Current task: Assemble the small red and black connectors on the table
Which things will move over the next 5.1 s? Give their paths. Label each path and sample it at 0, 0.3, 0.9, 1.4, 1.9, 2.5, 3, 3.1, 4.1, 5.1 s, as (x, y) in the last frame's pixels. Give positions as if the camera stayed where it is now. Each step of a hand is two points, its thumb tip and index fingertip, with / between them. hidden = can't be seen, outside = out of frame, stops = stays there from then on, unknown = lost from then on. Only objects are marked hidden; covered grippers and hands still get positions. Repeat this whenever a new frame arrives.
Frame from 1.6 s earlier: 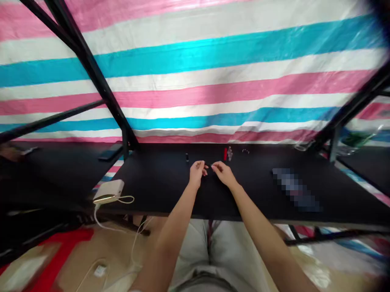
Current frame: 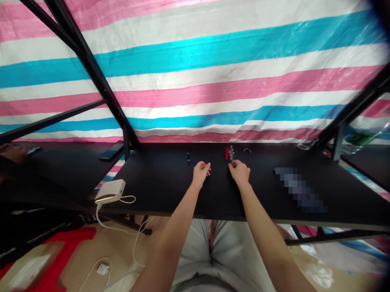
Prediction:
black connector sleeve: (188, 157) (188, 157) (188, 157) (188, 157) (188, 157) (189, 155) (193, 155) (195, 155) (207, 161) (206, 162)
black connector sleeve: (208, 167) (213, 168) (221, 163) (226, 159) (226, 159) (227, 158) hidden hidden hidden hidden
left hand: (211, 164)/(208, 166) (217, 169)/(214, 170) (224, 165)/(222, 166) (228, 161)/(226, 161) (228, 161)/(226, 160) (199, 161)/(191, 155) (198, 158)/(194, 156) (199, 158)/(196, 156) (209, 162)/(208, 164) (207, 160)/(206, 163)
right hand: (230, 165)/(231, 165) (232, 162)/(233, 163) (231, 161)/(232, 162) (231, 160)/(233, 161) (231, 160)/(232, 161) (230, 162)/(232, 165) (223, 163)/(223, 166) (221, 163)/(221, 166) (215, 167)/(213, 166) (214, 167)/(212, 164)

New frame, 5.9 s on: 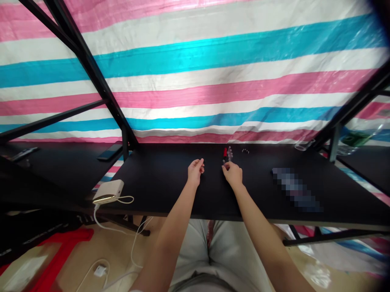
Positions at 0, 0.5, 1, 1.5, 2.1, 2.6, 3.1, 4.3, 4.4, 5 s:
black connector sleeve: (202, 163) (220, 165) (224, 163) (225, 162) (210, 163) (207, 161) (207, 160) (215, 160) (215, 160) (209, 159)
silver connector insert: (224, 164) (230, 164) (230, 164) (231, 164) (231, 163) (216, 159) (215, 160) (217, 164) (217, 164) hidden
left hand: (203, 160)/(201, 162) (223, 168)/(221, 166) (226, 165)/(224, 164) (226, 165)/(228, 159) (211, 163)/(211, 162) (209, 163)/(207, 160) (206, 161)/(204, 159) (216, 170)/(214, 155) (215, 170)/(214, 155) (210, 165)/(210, 158)
right hand: (223, 165)/(224, 167) (230, 164)/(231, 165) (230, 165)/(232, 164) (231, 165)/(232, 163) (231, 164)/(231, 165) (220, 164)/(220, 162) (220, 164)/(219, 162) (219, 165)/(218, 162) stops

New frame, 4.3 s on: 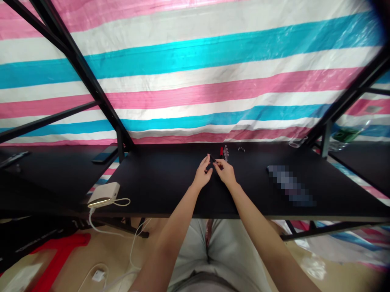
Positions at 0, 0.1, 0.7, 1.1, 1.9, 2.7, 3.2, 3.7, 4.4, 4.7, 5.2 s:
black connector sleeve: (211, 160) (211, 160) (205, 159) (206, 161) (184, 158) stops
black connector sleeve: hidden hidden hidden hidden hidden hidden (219, 161) (202, 163) (201, 163) (201, 162) (202, 159)
silver connector insert: hidden hidden hidden hidden hidden hidden hidden (224, 160) (211, 159) stops
left hand: (212, 170)/(210, 155) (211, 169)/(210, 155) (206, 164)/(206, 158) (210, 164)/(209, 163) (186, 161)/(184, 161) (218, 166)/(222, 153) (218, 163)/(219, 161) (203, 164)/(201, 162) (202, 164)/(200, 162) (201, 163)/(199, 162) (199, 162)/(199, 157)
right hand: (215, 164)/(214, 161) (215, 164)/(214, 161) (213, 165)/(213, 163) (211, 167)/(210, 166) (214, 166)/(212, 163) (228, 164)/(227, 162) (226, 165)/(223, 162) (224, 165)/(222, 162) (216, 164)/(214, 165) stops

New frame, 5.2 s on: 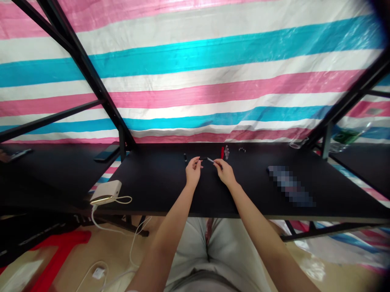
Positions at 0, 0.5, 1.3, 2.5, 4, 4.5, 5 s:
black connector sleeve: (204, 158) (210, 159) (212, 158) (189, 157) stops
red connector sleeve: (222, 155) (222, 155) (222, 155) (222, 155) (221, 154) (213, 162) (207, 162)
left hand: (201, 162)/(200, 156) (209, 170)/(207, 155) (210, 171)/(213, 159) (182, 164)/(180, 160) (221, 159)/(222, 155) (210, 163)/(210, 162) (205, 164)/(203, 163)
right hand: (216, 164)/(213, 162) (216, 163)/(215, 159) (212, 164)/(213, 162) (189, 161)/(190, 161) (229, 163)/(226, 160) (226, 163)/(224, 159) (224, 163)/(223, 158)

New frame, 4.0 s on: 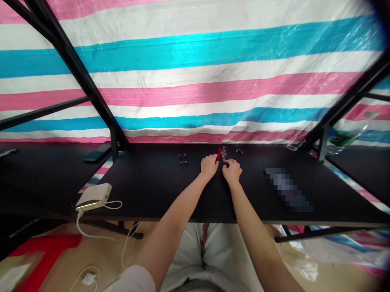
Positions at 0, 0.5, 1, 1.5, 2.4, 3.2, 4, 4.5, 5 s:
red connector sleeve: (218, 157) (209, 165) (203, 165) (200, 163) (198, 160) (199, 158) (190, 158) stops
silver connector insert: hidden hidden (223, 159) (214, 157) (206, 164) hidden hidden hidden hidden
left hand: (218, 161)/(219, 157) (207, 166)/(206, 165) (201, 167)/(199, 166) (197, 166)/(196, 166) (198, 165)/(195, 158) (191, 168)/(188, 159) (186, 169)/(185, 163) (189, 169)/(189, 163) (219, 163)/(219, 152)
right hand: (226, 166)/(223, 162) (222, 166)/(221, 161) (220, 166)/(220, 161) (217, 163)/(216, 162) (211, 166)/(208, 165) (199, 163)/(200, 163) (189, 162)/(190, 162) (207, 158)/(207, 159) (229, 158)/(228, 158)

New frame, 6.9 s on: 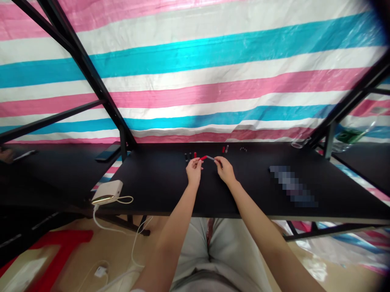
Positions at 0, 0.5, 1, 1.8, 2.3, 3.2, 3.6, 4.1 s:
red connector sleeve: (223, 149) (223, 149) (223, 149) (223, 149) (223, 149) (223, 149) (223, 151) (219, 159)
left hand: (201, 161)/(200, 159) (209, 166)/(203, 153) (212, 170)/(208, 154) (194, 165)/(195, 160) (194, 165)/(195, 160) (195, 166)/(197, 161) (195, 166)/(197, 161) (200, 167)/(203, 161)
right hand: (217, 162)/(214, 159) (218, 161)/(216, 157) (213, 164)/(212, 159) (200, 160)/(201, 160) (199, 159)/(200, 159) (224, 153)/(228, 152) (221, 152)/(223, 152) (218, 161)/(220, 162)

